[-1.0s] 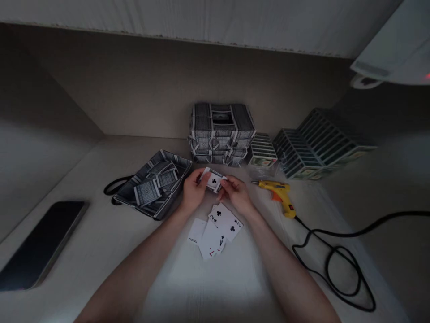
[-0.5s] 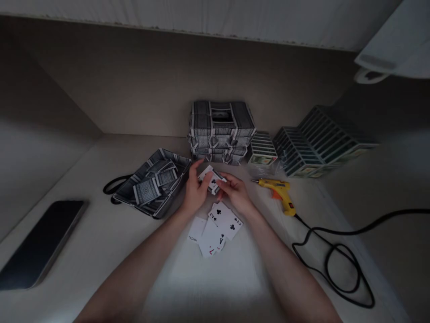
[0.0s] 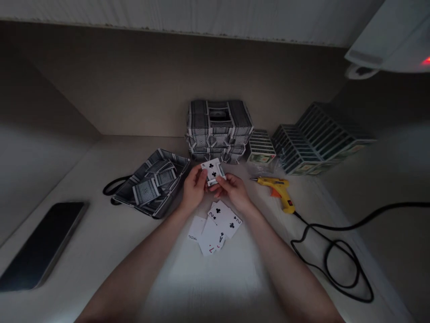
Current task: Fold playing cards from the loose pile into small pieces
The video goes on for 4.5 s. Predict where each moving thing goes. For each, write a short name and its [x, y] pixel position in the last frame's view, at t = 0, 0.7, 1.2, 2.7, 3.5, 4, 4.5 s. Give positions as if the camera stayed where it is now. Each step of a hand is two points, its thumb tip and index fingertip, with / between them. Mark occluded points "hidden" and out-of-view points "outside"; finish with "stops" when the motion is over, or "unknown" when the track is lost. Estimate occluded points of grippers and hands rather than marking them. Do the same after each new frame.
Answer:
folded playing card piece: [214, 172] [216, 174] [217, 176] [213, 183] [213, 188] [214, 193] [214, 193]
left hand: [208, 171]/[209, 169] [212, 173]/[214, 176] [212, 175]/[215, 177] [206, 177]/[210, 176] [205, 180]/[210, 182] stops
right hand: [218, 177]/[219, 183] [217, 179]/[220, 167] [222, 175]/[220, 169] [219, 179]/[216, 177] [221, 176]/[210, 177] [215, 179]/[212, 191] [215, 181]/[213, 189]

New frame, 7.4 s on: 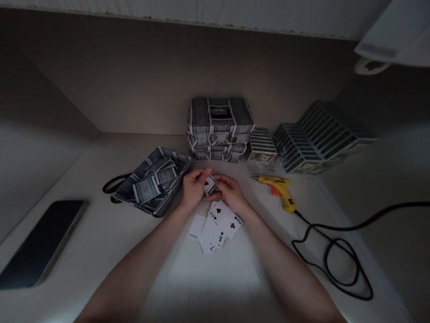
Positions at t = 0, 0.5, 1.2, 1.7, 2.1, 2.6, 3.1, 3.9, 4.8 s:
folded playing card piece: [210, 184] [218, 178] [217, 180] [215, 181] [215, 181] [219, 178] [217, 178] stops
left hand: [211, 171]/[213, 174] [213, 177]/[218, 174] [214, 178]/[214, 180] [216, 178]/[214, 181] [216, 178]/[214, 182] [219, 180]/[217, 183] [215, 178]/[215, 179] stops
right hand: [214, 181]/[211, 180] [224, 178]/[220, 176] [221, 179]/[220, 180] [221, 181]/[220, 178] [221, 183]/[219, 178] [222, 183]/[221, 175] [221, 183]/[217, 175] stops

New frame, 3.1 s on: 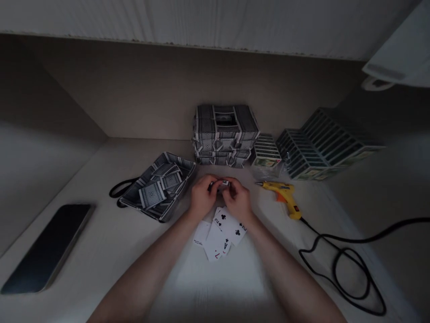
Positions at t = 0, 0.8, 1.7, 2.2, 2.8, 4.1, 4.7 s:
left hand: [220, 183]/[220, 185] [218, 183]/[219, 184] [221, 184]/[221, 185] [219, 183]/[219, 186] [217, 182]/[219, 174] [216, 182]/[220, 179] [211, 177]/[214, 177]

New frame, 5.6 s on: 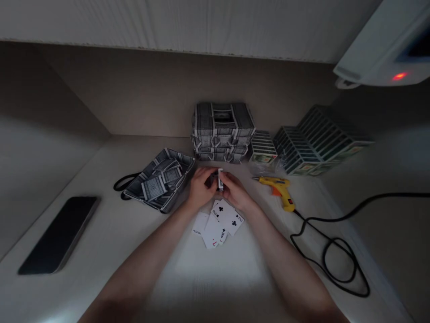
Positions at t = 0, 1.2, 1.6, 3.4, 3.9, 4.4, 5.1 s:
folded playing card piece: [218, 179] [222, 175] [235, 171] [222, 182] [220, 181] [222, 179] [219, 183]
left hand: [215, 179]/[220, 171] [208, 173]/[211, 169] [208, 172]/[207, 170] [219, 194]/[218, 191] [221, 190]/[220, 187] [220, 190]/[218, 189] [216, 195]/[216, 197]
right hand: [221, 174]/[219, 177] [228, 170]/[224, 172] [241, 167]/[236, 167] [225, 176]/[221, 179] [220, 177]/[219, 178] [223, 175]/[220, 175] [219, 179]/[218, 180]

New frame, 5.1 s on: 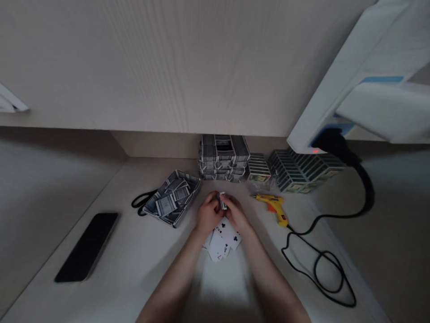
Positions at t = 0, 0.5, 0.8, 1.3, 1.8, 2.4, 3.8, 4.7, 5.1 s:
left hand: [220, 210]/[219, 212] [221, 215]/[222, 216] [222, 213]/[222, 215] [227, 212]/[226, 211] [229, 214]/[226, 214] [224, 208]/[224, 213] [219, 205]/[223, 197] [226, 210]/[220, 192] [218, 208]/[219, 192]
right hand: [223, 197]/[222, 198] [223, 202]/[225, 197] [223, 200]/[224, 197] [224, 199]/[224, 197] [227, 202]/[228, 197] [225, 205]/[225, 194] [218, 208]/[223, 194] [232, 198]/[228, 196] [225, 199]/[221, 200]

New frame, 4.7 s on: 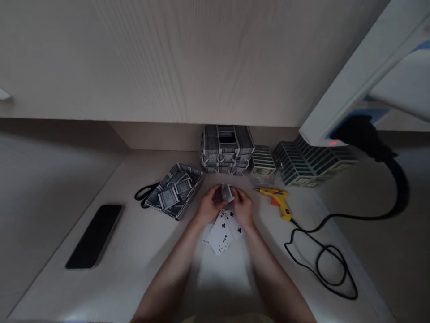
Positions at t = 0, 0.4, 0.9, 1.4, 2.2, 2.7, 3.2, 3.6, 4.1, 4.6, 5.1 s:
folded playing card piece: [227, 193] [222, 193] [220, 194] [223, 196] [225, 193] [220, 199] [221, 199] [219, 196] [184, 184] stops
two of clubs playing card: [233, 224] [233, 224] [233, 224] [233, 224] [233, 224] [233, 224] [233, 224] [233, 224] [233, 224] [235, 226] [233, 213]
left hand: [228, 204]/[222, 185] [220, 202]/[221, 185] [214, 200]/[220, 184] [214, 202]/[222, 187] [222, 203]/[225, 187] [216, 189]/[217, 199] [217, 189]/[217, 200] [211, 187]/[214, 197] [205, 189]/[199, 174] [236, 230]/[237, 198] [233, 220]/[235, 200]
right hand: [234, 192]/[230, 190] [227, 193]/[223, 194] [225, 195]/[223, 194] [226, 196]/[227, 200] [226, 195]/[227, 195] [218, 203]/[220, 201] [223, 194]/[223, 196] [229, 191]/[225, 194] [232, 190]/[229, 192] [243, 187]/[239, 190] [240, 187]/[238, 189]

